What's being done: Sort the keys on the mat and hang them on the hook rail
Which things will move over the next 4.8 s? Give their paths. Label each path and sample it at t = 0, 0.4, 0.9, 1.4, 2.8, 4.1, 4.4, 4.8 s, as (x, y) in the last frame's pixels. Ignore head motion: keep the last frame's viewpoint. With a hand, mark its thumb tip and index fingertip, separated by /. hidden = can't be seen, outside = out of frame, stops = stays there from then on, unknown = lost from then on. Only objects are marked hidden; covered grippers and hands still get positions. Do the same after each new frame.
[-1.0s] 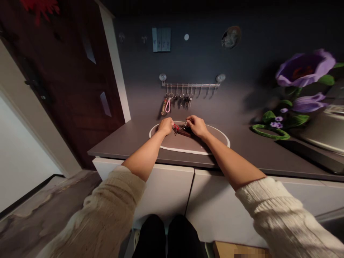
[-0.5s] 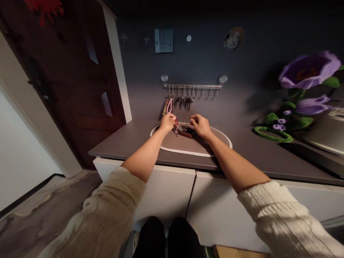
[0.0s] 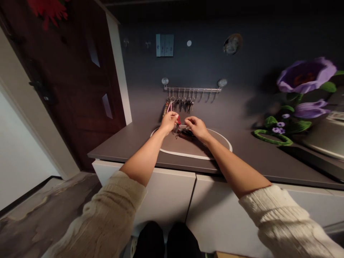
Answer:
keys with red loop: (178, 123) (181, 124) (182, 124) (191, 121) (202, 100) (197, 107) stops
left hand: (177, 116)/(178, 116) (183, 116)/(182, 116) (184, 115)/(183, 115) (185, 115)/(183, 116) (181, 122)/(180, 128) (180, 122)/(180, 126) (180, 122)/(180, 125) (185, 133)/(185, 132)
right hand: (185, 120)/(184, 121) (181, 122)/(180, 122) (183, 119)/(183, 120) (192, 110)/(190, 112) (200, 99)/(203, 98) (197, 107)/(200, 105) (197, 111)/(199, 108) (193, 128)/(193, 127)

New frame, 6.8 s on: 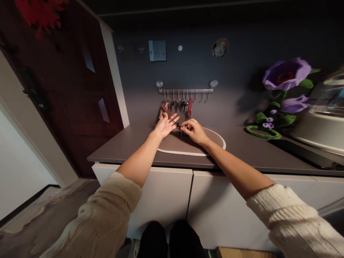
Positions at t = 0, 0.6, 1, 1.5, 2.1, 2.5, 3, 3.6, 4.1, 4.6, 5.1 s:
key bunch with brown leather fob: (174, 122) (174, 121) (176, 121) (177, 120) (185, 124) (188, 127) (186, 130) (189, 132) (188, 130) (188, 126) (202, 111)
left hand: (166, 112)/(168, 110) (167, 112)/(168, 111) (168, 112)/(171, 111) (169, 112)/(170, 111) (173, 116)/(173, 117) (181, 121)/(180, 119) (182, 124)/(183, 122) (185, 122)/(187, 121) (184, 119)/(185, 120) (183, 119)/(183, 119) (181, 121)/(181, 126)
right hand: (182, 128)/(181, 126) (182, 129)/(179, 127) (182, 127)/(181, 126) (185, 126)/(183, 124) (190, 118)/(189, 119) (189, 119)/(189, 119) (188, 120)/(187, 120) (190, 118)/(189, 115) (188, 118)/(188, 119) (190, 117)/(190, 120) (202, 101)/(202, 107)

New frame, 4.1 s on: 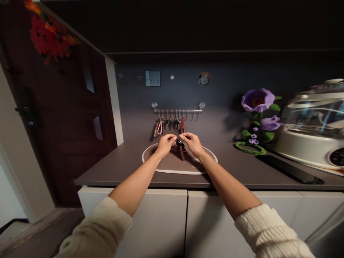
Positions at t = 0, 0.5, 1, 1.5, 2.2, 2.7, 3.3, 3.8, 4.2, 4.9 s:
key bunch with brown leather fob: (180, 147) (180, 143) (192, 129) (188, 125) stops
left hand: (177, 137)/(177, 138) (175, 136)/(176, 136) (174, 139)/(174, 143) (174, 140)/(173, 145) (173, 140)/(174, 145) (173, 140)/(173, 145) (172, 143)/(173, 144) stops
right hand: (180, 136)/(180, 137) (182, 135)/(182, 138) (192, 120)/(193, 125) (190, 115)/(190, 118) (190, 118)/(190, 121) (189, 127)/(188, 127) (179, 147)/(179, 148) (176, 151)/(178, 150) (178, 150)/(180, 150) (180, 149)/(180, 148)

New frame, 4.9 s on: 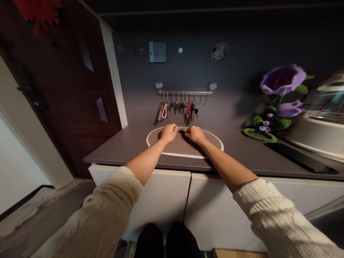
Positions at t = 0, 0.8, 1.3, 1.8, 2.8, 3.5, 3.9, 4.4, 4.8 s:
key bunch with silver tag: (183, 133) (183, 127) (182, 125) (180, 124) (179, 126) (182, 125) (198, 113) (204, 107) (203, 108)
left hand: (177, 127)/(178, 129) (179, 126)/(179, 125) (178, 122)/(180, 122) (175, 117)/(177, 118) (178, 117)/(181, 118) (178, 119)/(180, 119) (177, 122)/(179, 123) (178, 125)/(179, 128) (178, 125)/(178, 129)
right hand: (186, 133)/(185, 133) (185, 128)/(185, 129) (184, 127)/(184, 126) (183, 126)/(183, 126) (182, 120)/(182, 120) (186, 118)/(186, 119) (199, 104)/(200, 109) (207, 99)/(207, 100) unknown

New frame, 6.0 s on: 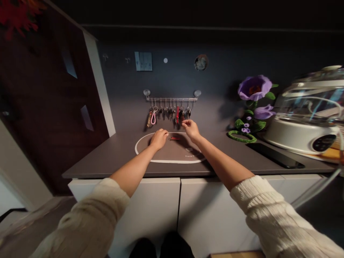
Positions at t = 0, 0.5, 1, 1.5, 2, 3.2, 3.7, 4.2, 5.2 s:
key with red strap: (174, 139) (174, 139) (170, 138) (172, 138) (177, 134) (196, 110) (195, 112) stops
left hand: (167, 134)/(169, 135) (166, 136)/(168, 137) (166, 136)/(168, 138) (167, 136)/(169, 137) (170, 135)/(172, 137) (172, 137)/(173, 140) (172, 137)/(173, 140) (172, 137)/(173, 140) (167, 151)/(153, 125)
right hand: (183, 123)/(182, 122) (172, 137)/(171, 136) (172, 138)/(171, 138) (174, 136)/(173, 137) (177, 130)/(177, 131) (199, 106)/(196, 107) (197, 107)/(195, 108) (195, 110)/(193, 113) (183, 148)/(194, 124)

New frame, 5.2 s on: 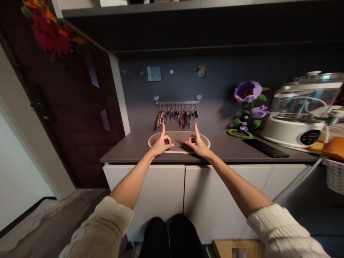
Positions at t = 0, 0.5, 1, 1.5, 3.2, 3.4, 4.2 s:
keys with red loop: (182, 115) (182, 115) (182, 115) hidden (174, 135) (174, 135) hidden
key bunch with brown leather fob: (185, 118) (185, 118) (185, 118) hidden (181, 106) (181, 109) hidden
keychain with pink loop: (162, 118) (162, 118) (163, 119) (170, 120) hidden (175, 109) (174, 142)
cluster of small metal keys: (173, 115) (173, 115) (173, 115) (176, 114) hidden hidden (175, 135)
left hand: (174, 144)/(163, 124) (171, 138)/(162, 124) (166, 117)/(158, 113) (173, 111)/(169, 113) unknown
right hand: (187, 142)/(195, 123) (187, 138)/(191, 124) (190, 114)/(199, 109) unknown

